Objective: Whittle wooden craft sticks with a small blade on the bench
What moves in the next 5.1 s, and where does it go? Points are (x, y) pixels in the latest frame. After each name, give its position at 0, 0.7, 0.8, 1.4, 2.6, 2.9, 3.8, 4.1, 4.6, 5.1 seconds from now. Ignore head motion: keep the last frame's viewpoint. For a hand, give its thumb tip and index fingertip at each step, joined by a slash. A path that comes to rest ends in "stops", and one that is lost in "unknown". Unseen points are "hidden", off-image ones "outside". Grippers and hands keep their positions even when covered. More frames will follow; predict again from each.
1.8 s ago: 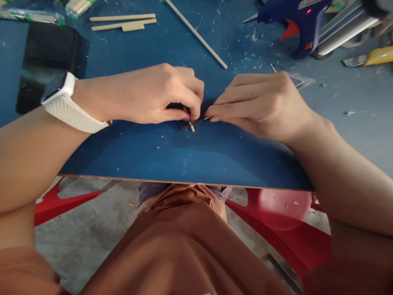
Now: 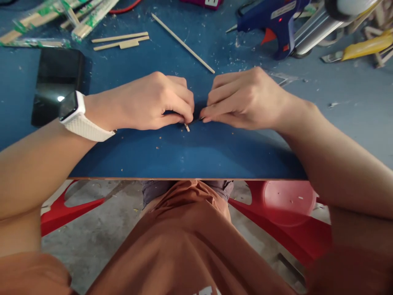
short wooden stick piece: (186, 125) (187, 126) (186, 127) (186, 125) (187, 125) (186, 126) (204, 103) (205, 110) (206, 116) (204, 121)
yellow and black utility knife: (202, 119) (203, 118) (202, 118) (199, 120) hidden hidden (285, 73) stops
left hand: (190, 118)/(190, 128) (192, 117)/(191, 130) (192, 118)/(192, 130) (189, 119)/(194, 131) (193, 117)/(185, 128) (195, 118)/(186, 127) (200, 107)/(194, 114) (202, 110)/(189, 124) (209, 122)/(190, 132) (206, 126)/(189, 135)
right hand: (202, 122)/(201, 124) (204, 122)/(202, 123) (201, 120)/(204, 125) (206, 121)/(195, 123) (204, 119)/(196, 126) (202, 122)/(197, 126) (205, 108)/(206, 114) (205, 113)/(209, 126) (207, 122)/(210, 132) (206, 124)/(209, 134)

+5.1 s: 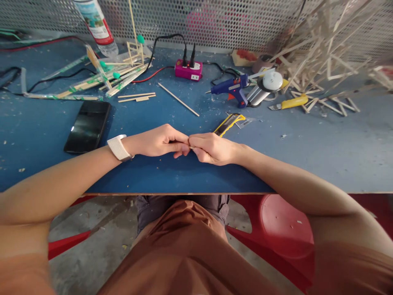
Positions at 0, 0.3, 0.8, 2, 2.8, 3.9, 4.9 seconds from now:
short wooden stick piece: (190, 147) (190, 151) (188, 146) hidden hidden (143, 99) (143, 99)
yellow and black utility knife: (223, 127) (223, 127) (223, 127) (223, 127) (217, 136) (236, 126) (221, 127)
long thin wooden stick: (179, 99) (179, 99) (179, 99) (179, 99) (179, 99) (173, 112) (201, 126)
clear plastic set square: (244, 123) (244, 123) (244, 123) (244, 123) hidden hidden (202, 136)
left hand: (193, 151)/(182, 158) (194, 155)/(183, 160) (195, 151)/(182, 157) (148, 99)/(152, 105) (166, 115)/(172, 105) (188, 113)/(186, 117) (191, 129)/(193, 132)
right hand: (193, 149)/(196, 157) (193, 153)/(191, 159) (210, 173)/(218, 178) (188, 135)/(187, 139) (220, 133)/(203, 134) (218, 133)/(211, 130) (200, 138)/(199, 136)

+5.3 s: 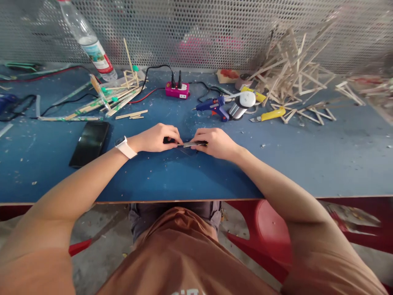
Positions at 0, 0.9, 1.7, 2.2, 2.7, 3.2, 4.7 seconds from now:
yellow and black utility knife: (200, 143) (201, 143) (201, 147) (201, 153) (199, 155) (196, 151) (198, 145)
long thin wooden stick: (183, 144) (181, 146) (180, 137) (183, 141) (187, 149) (186, 151) hidden
left hand: (179, 145)/(182, 147) (180, 145)/(181, 147) (175, 147)/(175, 152) (183, 154)/(177, 151) (181, 153)/(181, 152) (178, 152)/(180, 153) unknown
right hand: (191, 146)/(188, 146) (194, 146)/(192, 146) (193, 150)/(190, 148) (194, 154)/(189, 156) (194, 155)/(187, 157) (186, 154)/(184, 149) (190, 147)/(190, 147)

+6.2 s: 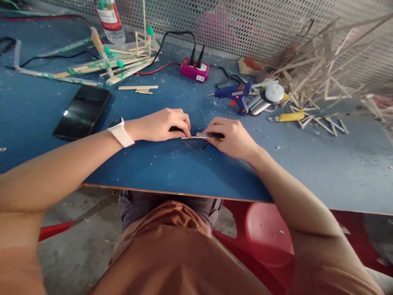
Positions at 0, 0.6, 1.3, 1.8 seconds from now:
yellow and black utility knife: (214, 135) (223, 130) (216, 138) (218, 144)
right hand: (205, 136)/(200, 138) (210, 130)/(206, 132) (212, 137)/(206, 139) (213, 138)/(206, 144)

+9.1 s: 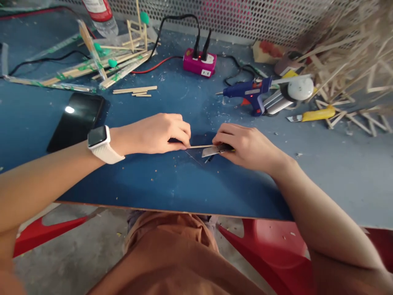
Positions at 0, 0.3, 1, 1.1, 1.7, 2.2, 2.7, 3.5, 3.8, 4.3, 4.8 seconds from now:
yellow and black utility knife: (223, 148) (224, 149) (224, 148) (224, 149) (233, 143) (224, 143) (221, 115) (219, 108) stops
left hand: (189, 144)/(185, 153) (191, 144)/(192, 149) (192, 146)/(190, 151) (192, 146)/(190, 151) (191, 145)/(190, 151) (190, 145)/(190, 151) (190, 144)/(191, 150) (187, 144)/(189, 151) (188, 144)/(190, 151) stops
right hand: (219, 146)/(214, 148) (220, 147)/(215, 149) (207, 154)/(207, 150) (208, 152)/(207, 150) (216, 141)/(212, 142) (218, 138)/(219, 145) (200, 125)/(209, 129) (204, 126)/(211, 132) (203, 126)/(217, 130) (202, 129)/(215, 132) (205, 126)/(215, 130)

